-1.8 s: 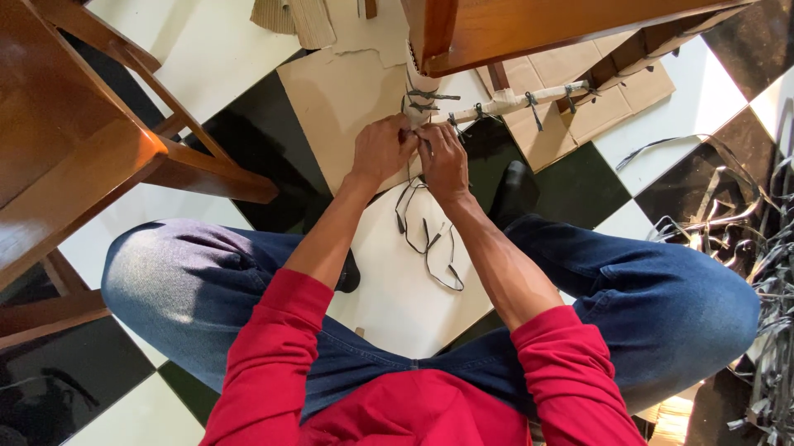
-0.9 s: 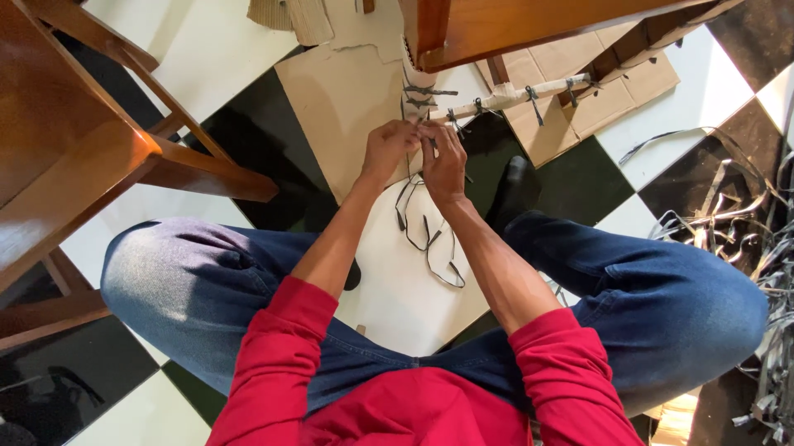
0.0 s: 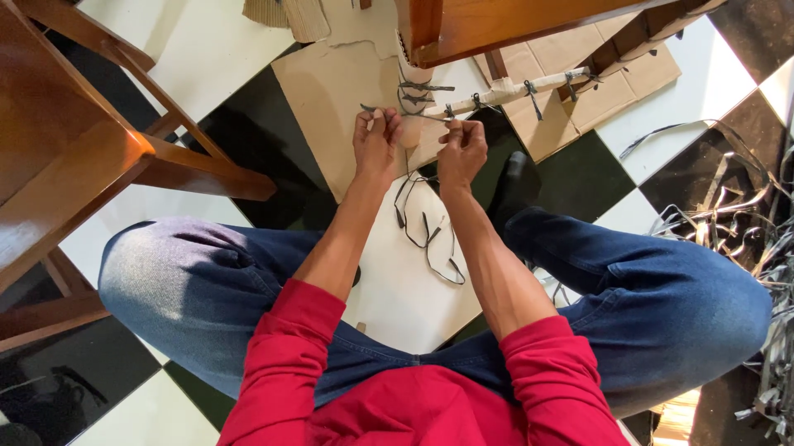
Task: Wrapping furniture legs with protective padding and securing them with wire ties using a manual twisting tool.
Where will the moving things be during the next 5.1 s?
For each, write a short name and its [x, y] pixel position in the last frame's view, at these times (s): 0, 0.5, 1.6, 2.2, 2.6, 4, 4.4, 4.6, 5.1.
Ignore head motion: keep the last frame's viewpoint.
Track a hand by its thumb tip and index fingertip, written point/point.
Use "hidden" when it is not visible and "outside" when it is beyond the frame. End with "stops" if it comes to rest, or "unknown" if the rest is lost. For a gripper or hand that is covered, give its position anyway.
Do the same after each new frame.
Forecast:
left hand: [376, 111]/[377, 113] [378, 112]/[383, 114] [406, 117]/[405, 120] [407, 114]/[409, 114] [417, 121]/[412, 116] [410, 122]/[412, 121] [402, 119]/[405, 121] [396, 114]/[405, 116] [409, 125]/[404, 122]
right hand: [458, 119]/[450, 126] [439, 107]/[455, 92] [427, 114]/[420, 117] [419, 120]/[418, 129] [414, 126]/[411, 135] [420, 109]/[420, 107] [409, 120]/[405, 110] [408, 117]/[410, 113] [418, 110]/[412, 119]

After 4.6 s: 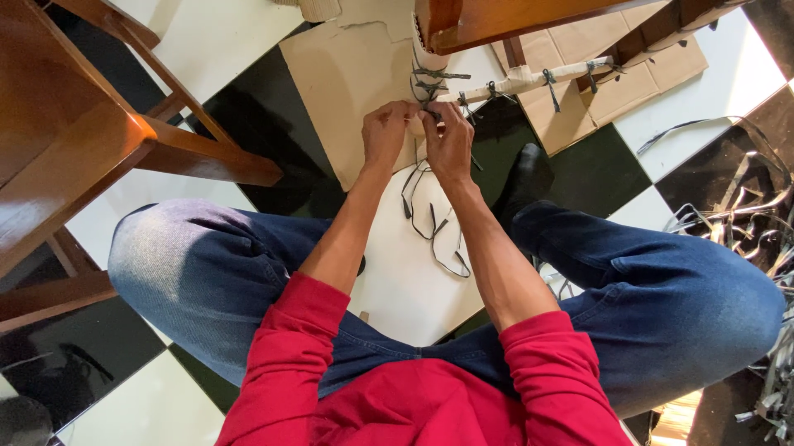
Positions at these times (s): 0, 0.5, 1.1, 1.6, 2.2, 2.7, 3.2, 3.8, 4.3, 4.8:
dark grey tie strip: [423, 109] [422, 110] [424, 108] [425, 106] [445, 118] stops
dark grey tie strip: [404, 191] [404, 191] [404, 191] [404, 191] [404, 191] [403, 168] [443, 152] [471, 91] [470, 108] [425, 111]
left hand: [410, 107]/[418, 110] [422, 119]/[418, 116] [417, 116]/[415, 116] [406, 112]/[405, 110] [404, 182]/[401, 172] [411, 197]/[397, 186] [427, 183]/[429, 171] [399, 119]/[408, 98] [406, 131]/[402, 131] [393, 148]/[394, 148]
right hand: [422, 111]/[424, 107] [433, 105]/[426, 113] [441, 105]/[436, 109] [448, 104]/[443, 106] [463, 184]/[462, 185] [454, 199]/[451, 198] [440, 156]/[437, 155] [451, 119]/[449, 110] [449, 121]/[449, 119] [436, 144]/[438, 144]

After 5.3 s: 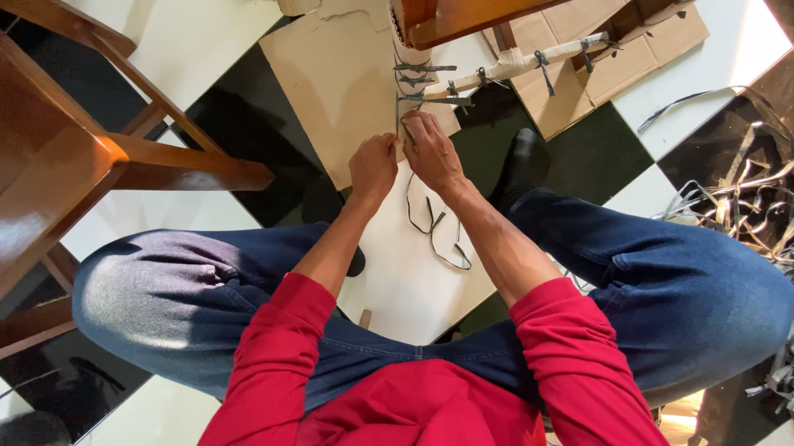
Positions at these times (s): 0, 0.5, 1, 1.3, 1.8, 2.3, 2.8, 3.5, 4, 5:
dark grey tie strip: [398, 119] [407, 123] [410, 119] [414, 115] [411, 109] [410, 111] [407, 108] [413, 104] [413, 108] [411, 114]
left hand: [393, 143]/[396, 143] [407, 143]/[409, 145] [391, 114]/[392, 128] [402, 133]/[404, 123] [401, 119]/[398, 119] [396, 119]/[406, 121] [378, 114]/[380, 115] [363, 106]/[368, 107] [365, 105]/[373, 107] [402, 125]/[400, 121]
right hand: [404, 133]/[405, 125] [412, 123]/[408, 121] [405, 126]/[404, 126] [411, 129]/[411, 129] [409, 120]/[410, 122] [409, 120]/[411, 121] [431, 115]/[426, 124] [434, 111]/[433, 103] [430, 110]/[425, 116] [406, 128]/[399, 135]

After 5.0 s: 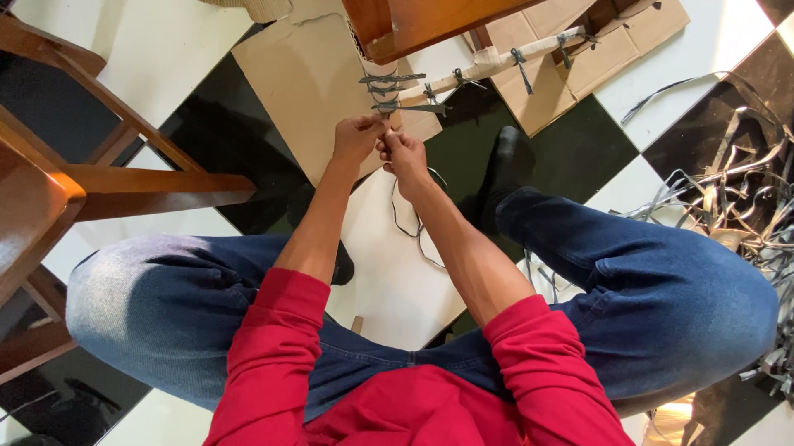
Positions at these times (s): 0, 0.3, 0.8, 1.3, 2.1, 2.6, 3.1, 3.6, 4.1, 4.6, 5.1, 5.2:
dark grey tie strip: [386, 121] [383, 122] [385, 121] [388, 122] [389, 124] [385, 121] [387, 121] [388, 120] [386, 81] stops
thin dark grey tie strip: hidden hidden hidden hidden hidden hidden hidden hidden [419, 159] [435, 153] [391, 146] [388, 152]
left hand: [385, 128]/[383, 123] [380, 126]/[381, 124] [383, 124]/[387, 125] [385, 124]/[383, 123] [384, 130]/[387, 137] [374, 122]/[380, 127] [381, 128]/[380, 125] [374, 123]/[372, 124] [375, 141]/[372, 134] [384, 185]/[381, 179] [390, 177]/[388, 174] [389, 162]/[385, 166]
right hand: [389, 131]/[382, 138] [397, 131]/[406, 105] [391, 124]/[387, 117] [396, 127]/[393, 122] [391, 125]/[391, 124] [385, 122]/[387, 123] [391, 120]/[391, 123] [406, 117]/[400, 124] [430, 147]/[430, 147] [437, 166]/[433, 163] [412, 161]/[407, 162] [401, 171]/[394, 171]

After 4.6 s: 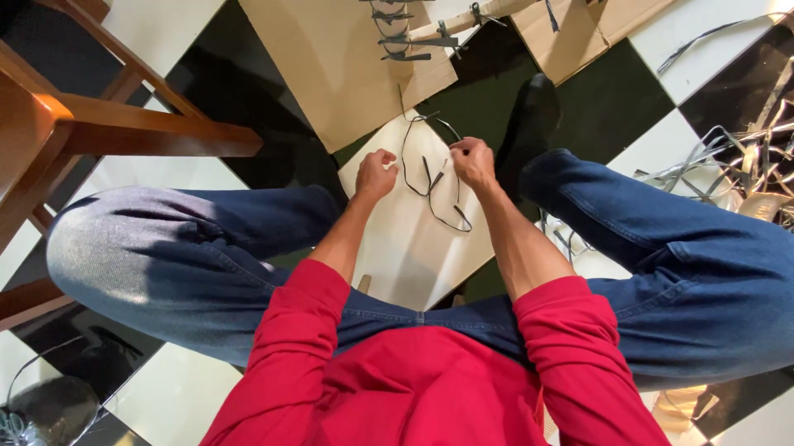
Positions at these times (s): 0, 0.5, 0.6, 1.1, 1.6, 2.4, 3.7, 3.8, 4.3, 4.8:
thin dark grey tie strip: [452, 134] [405, 126] [403, 133] [402, 141] [344, 122] hidden [398, 142] [394, 136] [390, 126] [383, 121]
long curled grey tie strip: [406, 177] [406, 177] [406, 177] [406, 177] [406, 177] [406, 177] [446, 143] [413, 140] stops
left hand: [397, 167]/[394, 161] [403, 158]/[401, 155] [403, 143]/[398, 147] [376, 113]/[372, 106] [311, 108]/[291, 86] [246, 88]/[250, 78] [392, 109]/[397, 116] [380, 98]/[381, 104] [360, 73]/[361, 80] [348, 60]/[342, 65]
right hand: [453, 148]/[449, 145] [428, 143]/[422, 143] [415, 153]/[409, 154] [424, 167]/[422, 152] [427, 152]/[418, 151] [476, 128]/[471, 125] [411, 150]/[406, 151] [410, 150]/[405, 153] [413, 150]/[408, 156] [417, 153]/[411, 160]

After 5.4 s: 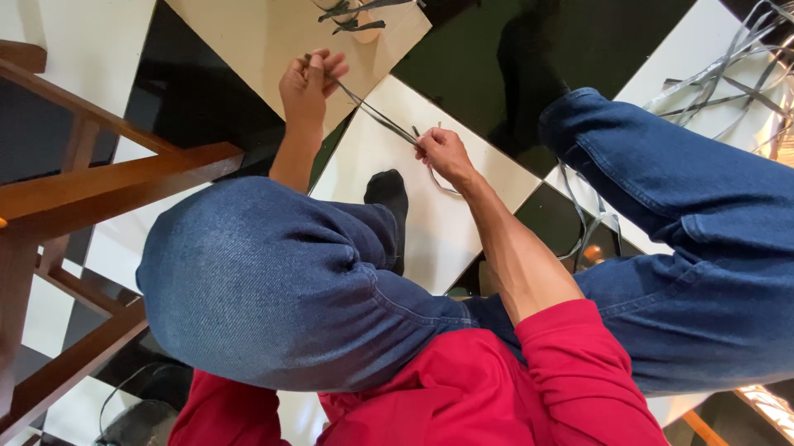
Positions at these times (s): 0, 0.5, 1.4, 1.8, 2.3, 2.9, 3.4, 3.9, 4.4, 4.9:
thin dark grey tie strip: [362, 104] [363, 102] [363, 100] [361, 112] [363, 106] [373, 89] [450, 40] [396, 61] [362, 83] [364, 70]
long curled grey tie strip: [403, 133] [403, 131] [382, 140] [371, 163] [382, 146] [395, 177] [404, 127] [404, 127] hidden hidden
left hand: [317, 57]/[325, 55] [304, 52]/[311, 49] [357, 76]/[350, 56] [351, 76]/[350, 57] [348, 75]/[335, 44] [342, 60]/[344, 58] [335, 68]/[329, 79] [306, 52]/[304, 61] [322, 81]/[321, 85] [324, 90]/[330, 97]
right hand: [421, 139]/[416, 150] [424, 136]/[422, 147] [375, 106]/[364, 109] [367, 114]/[366, 121] [375, 116]/[372, 119] [385, 98]/[378, 114] [444, 68]/[440, 68] [382, 61]/[380, 52] [387, 54]/[390, 71] [397, 73]/[395, 63]

